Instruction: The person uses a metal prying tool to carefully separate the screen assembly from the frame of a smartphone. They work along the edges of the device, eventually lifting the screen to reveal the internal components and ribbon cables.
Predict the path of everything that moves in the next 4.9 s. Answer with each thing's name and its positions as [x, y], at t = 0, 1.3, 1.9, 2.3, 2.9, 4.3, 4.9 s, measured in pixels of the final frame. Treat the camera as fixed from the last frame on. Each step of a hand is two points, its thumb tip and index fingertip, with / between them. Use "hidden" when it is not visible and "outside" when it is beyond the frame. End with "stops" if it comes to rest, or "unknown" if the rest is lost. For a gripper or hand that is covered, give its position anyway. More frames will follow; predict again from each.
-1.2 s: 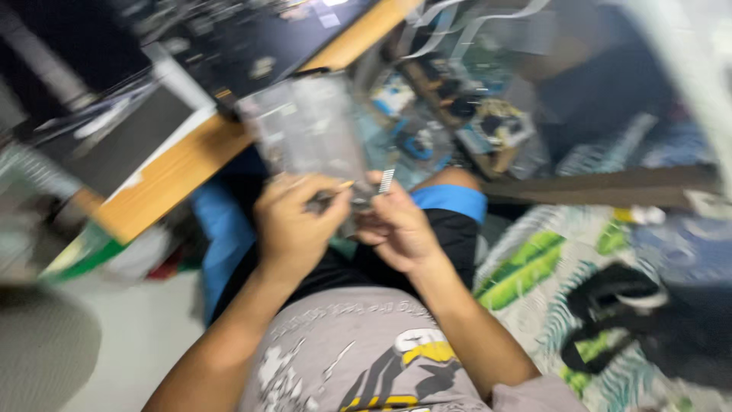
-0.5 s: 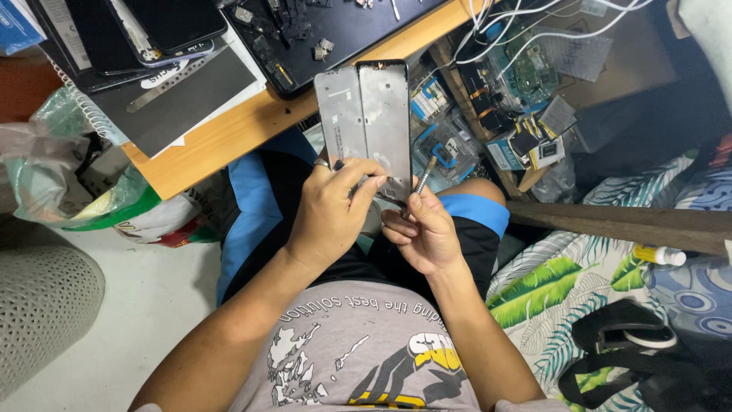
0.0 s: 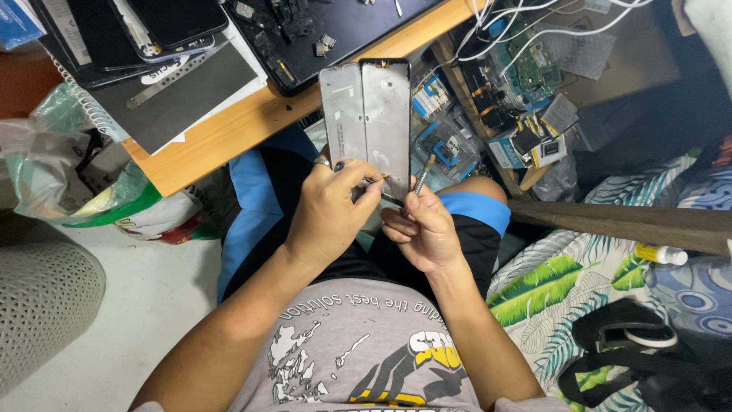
smartphone frame with silver plate: [387, 129] [389, 129] [399, 128] [415, 124] [411, 125] [339, 170] [313, 171]
phone screen panel with ribbon cable: [345, 133] [333, 135] [333, 137] [328, 140] [331, 163] [375, 144] [409, 149]
metal prying tool: [420, 183] [428, 189] [451, 184] [457, 183] [457, 183] [431, 184] [467, 197]
left hand: [377, 184]/[374, 179] [353, 178]/[352, 143] [349, 175]/[285, 99] [335, 169]/[315, 116] [325, 180]/[305, 128] [327, 164]/[351, 152] [310, 146]/[342, 167]
right hand: [415, 195]/[396, 182] [424, 190]/[407, 186] [432, 182]/[421, 180] [441, 178]/[432, 183] [438, 176]/[428, 181] [394, 190]/[389, 185] [424, 193]/[422, 187]

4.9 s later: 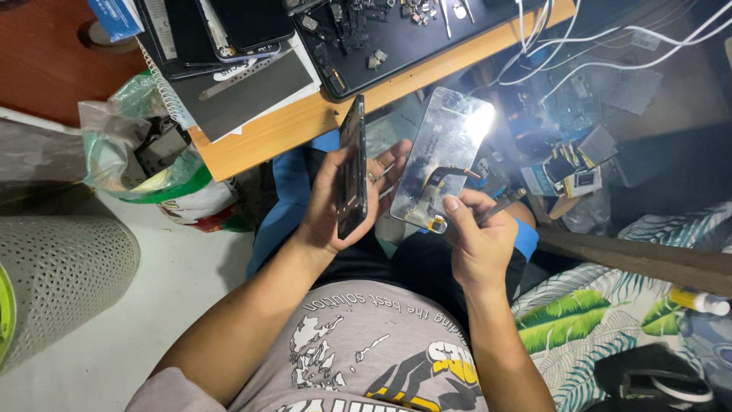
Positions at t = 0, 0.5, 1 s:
smartphone frame with silver plate: [352, 167] [355, 171] [277, 173]
left hand: [352, 144]/[379, 166] [348, 156]/[383, 161] [281, 180]/[286, 157]

